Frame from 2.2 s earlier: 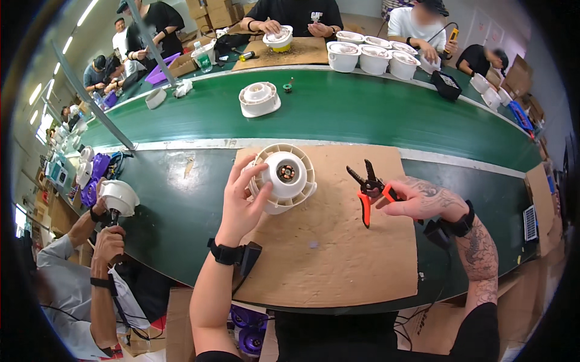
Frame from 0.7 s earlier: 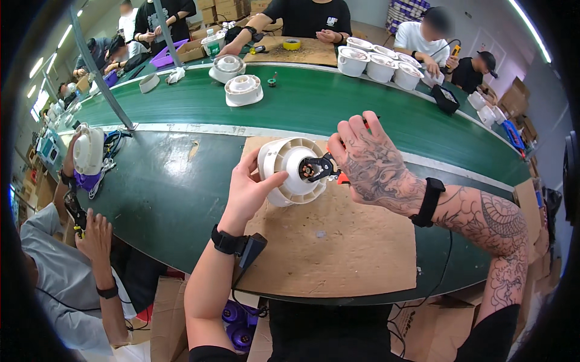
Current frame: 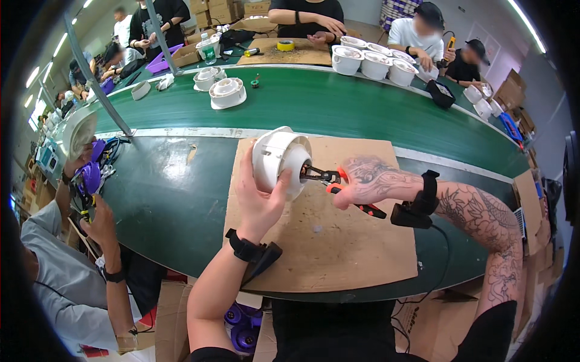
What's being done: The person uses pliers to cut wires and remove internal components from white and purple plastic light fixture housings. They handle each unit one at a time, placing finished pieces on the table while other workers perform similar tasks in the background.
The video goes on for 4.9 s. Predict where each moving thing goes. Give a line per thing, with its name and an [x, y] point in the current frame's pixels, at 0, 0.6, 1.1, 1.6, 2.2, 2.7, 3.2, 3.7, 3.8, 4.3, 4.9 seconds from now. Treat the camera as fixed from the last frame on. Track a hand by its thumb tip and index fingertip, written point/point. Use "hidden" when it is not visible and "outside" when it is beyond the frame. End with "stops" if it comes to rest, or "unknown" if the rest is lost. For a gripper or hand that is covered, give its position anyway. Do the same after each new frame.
orange and black pliers: [332, 177] [354, 201] [389, 208] [397, 198] [397, 196] [393, 196] [395, 197] [393, 199] [393, 199] [389, 200] [388, 199]
white plastic fixture housing: [282, 163] [206, 144] [271, 185] [296, 241] [303, 256] [288, 83] stops
small round component with wires: [304, 172] [322, 197] [365, 189] [374, 177] [376, 174] [372, 175] [375, 175] [375, 176] [369, 177] [280, 113] [258, 94]
left hand: [286, 170]/[261, 142] [216, 147]/[188, 138] [271, 169]/[272, 157] [332, 262]/[355, 232] [335, 283]/[355, 263] [256, 174]/[250, 173] [326, 156]/[325, 145] [366, 171]/[370, 150] [363, 180]/[368, 154] [285, 114]/[276, 93] [281, 118]/[276, 106]
right hand: [345, 205]/[355, 190] [364, 224]/[370, 208] [409, 227]/[388, 228] [413, 213]/[393, 221] [415, 210]/[396, 220] [409, 211]/[391, 220] [409, 210]/[392, 220] [406, 213]/[390, 222] [404, 213]/[391, 222] [401, 215]/[387, 225] [404, 214]/[384, 222]

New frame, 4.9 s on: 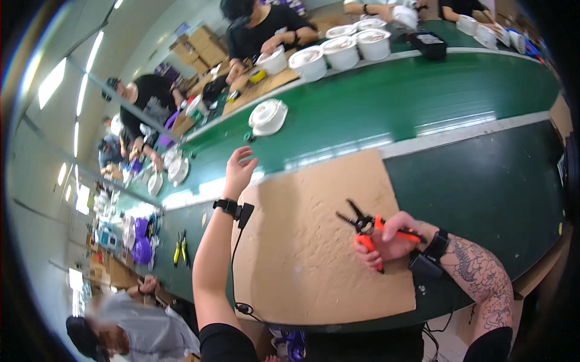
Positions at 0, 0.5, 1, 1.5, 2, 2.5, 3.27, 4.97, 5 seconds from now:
orange and black pliers: [365, 224] [380, 209] [384, 205] [376, 210] [373, 211] [372, 210] [374, 211] [318, 227] [318, 227]
purple plastic fixture housing: hidden hidden hidden hidden hidden [267, 344] [287, 212] [271, 200] [271, 200]
left hand: [256, 159]/[249, 148] [296, 346]/[298, 346] [318, 352]/[316, 351] [313, 330]/[313, 329] [292, 337]/[294, 337] [249, 349]/[252, 343] [250, 212]/[263, 198] [231, 209]/[249, 212] [232, 210]/[249, 213]
right hand: [389, 238]/[367, 250] [407, 218]/[386, 233] [410, 214]/[391, 227] [397, 219]/[378, 235] [391, 221]/[376, 237] [386, 220]/[374, 236] [394, 222]/[377, 236] [319, 253]/[335, 246] [319, 253]/[334, 246]

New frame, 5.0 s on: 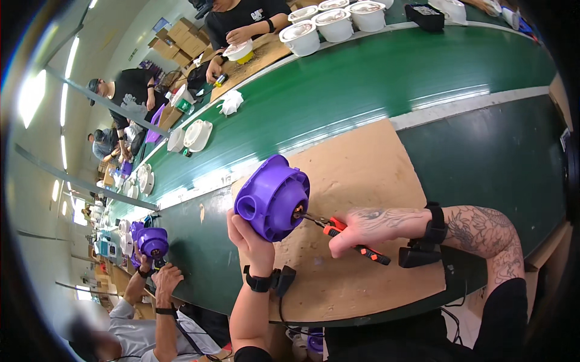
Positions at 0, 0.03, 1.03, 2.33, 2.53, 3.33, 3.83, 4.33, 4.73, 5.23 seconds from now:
orange and black pliers: [328, 224] [328, 224] [331, 222] [341, 196] [342, 190] [347, 178] [348, 183] [352, 166] stops
purple plastic fixture housing: [272, 198] [273, 198] [267, 189] [274, 174] [283, 168] [284, 159] [283, 167] [293, 150] [300, 139] [296, 146]
left hand: [229, 214]/[249, 214] [229, 215]/[249, 215] [279, 229]/[218, 212] [306, 206]/[286, 189] [303, 213]/[242, 188] [320, 192]/[296, 174] [320, 191]/[309, 177] [319, 184]/[296, 165] [310, 177]/[285, 158] [317, 179]/[294, 159]
right hand: [333, 255]/[348, 243] [333, 255]/[347, 243] [337, 253]/[339, 243] [353, 222]/[362, 223] [352, 220]/[362, 201] [358, 207]/[365, 192] [363, 211]/[365, 197] [363, 190]/[368, 183] [365, 189]/[372, 180] [368, 189]/[374, 178]

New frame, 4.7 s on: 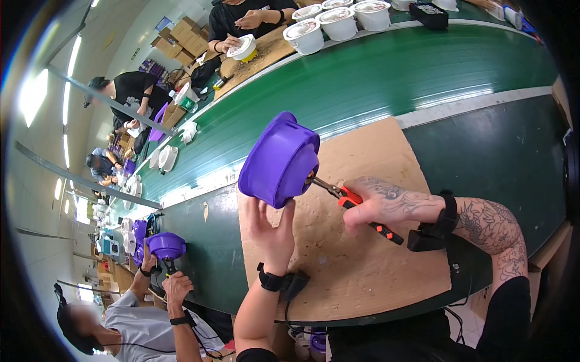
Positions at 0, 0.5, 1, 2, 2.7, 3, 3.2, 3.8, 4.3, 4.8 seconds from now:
orange and black pliers: [336, 192] [337, 194] [340, 191] [347, 187] [349, 181] [352, 172] [355, 167] [367, 141] stops
purple plastic fixture housing: [279, 160] [275, 168] [277, 161] [281, 163] [287, 160] [290, 152] [299, 146] [339, 110] stops
white plastic fixture housing: [242, 47] [242, 47] [242, 47] [242, 47] [242, 47] [242, 47] [242, 47] [242, 47] [248, 130] [299, 165]
left hand: [290, 202]/[262, 182] [298, 204]/[272, 182] [294, 201]/[259, 182] [308, 198]/[285, 181] [306, 201]/[260, 181] [322, 193]/[300, 170] [321, 192]/[275, 163] [282, 172]/[265, 148] [246, 141]/[245, 131] [296, 196]/[288, 180]
right hand: [345, 227]/[358, 212] [348, 228]/[360, 210] [350, 227]/[361, 208] [359, 219]/[367, 204] [362, 212]/[370, 191] [364, 199]/[372, 193] [365, 194]/[375, 187] [370, 152]/[375, 163] [367, 155]/[370, 166] [367, 156]/[374, 165]

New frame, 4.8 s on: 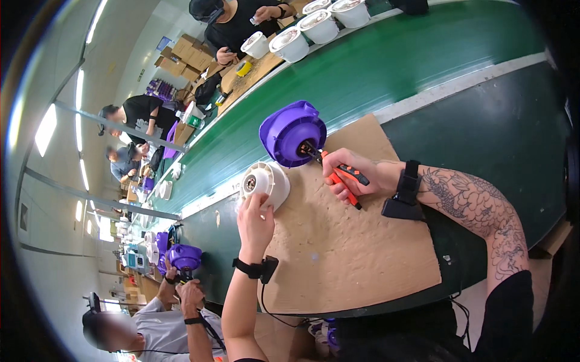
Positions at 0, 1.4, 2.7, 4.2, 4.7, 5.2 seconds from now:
orange and black pliers: [322, 157] [314, 178] [304, 176] [304, 179] [308, 167] [331, 186]
purple plastic fixture housing: [293, 134] [258, 171] [253, 158] [251, 167] [259, 156] [292, 168]
white plastic fixture housing: [265, 186] hidden hidden hidden hidden [254, 172]
left hand: [275, 208]/[267, 196] [274, 195]/[230, 181] [282, 183]/[264, 172] [288, 191]/[262, 177] [285, 185]/[258, 170] [293, 178]/[271, 161]
right hand: [323, 172]/[333, 179] [329, 202]/[339, 175] [314, 200]/[328, 203] [317, 200]/[334, 201] [319, 188]/[336, 194] [338, 205]/[355, 208]

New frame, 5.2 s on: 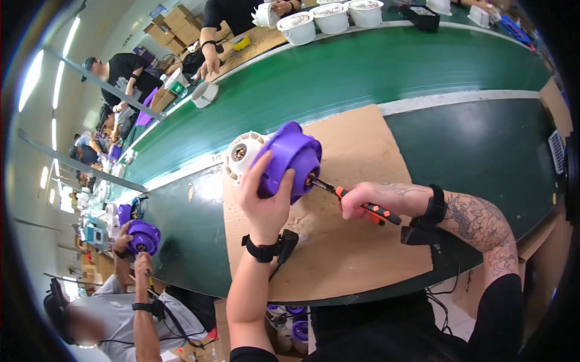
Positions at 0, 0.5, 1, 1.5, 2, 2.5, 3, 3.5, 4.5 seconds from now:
orange and black pliers: [333, 190] [370, 182] [395, 164] [404, 158] [371, 148] [368, 149] [372, 151] [379, 155] [404, 167]
purple plastic fixture housing: [288, 163] [325, 155] [344, 143] [339, 157] [334, 152] [329, 150] [333, 150] [333, 149] [360, 152]
left hand: [286, 174]/[264, 150] [332, 158]/[318, 137] [351, 147]/[336, 127] [319, 141]/[315, 131] [318, 141]/[305, 131] [320, 142]/[303, 132] [325, 144]/[307, 134] [335, 149]/[316, 132] [359, 155]/[343, 134]
right hand: [341, 214]/[356, 218] [377, 200]/[392, 200] [408, 186]/[416, 172] [423, 176]/[424, 149] [398, 168]/[397, 138] [395, 174]/[392, 143] [394, 175]/[393, 146] [393, 181]/[406, 161] [418, 189]/[426, 171]

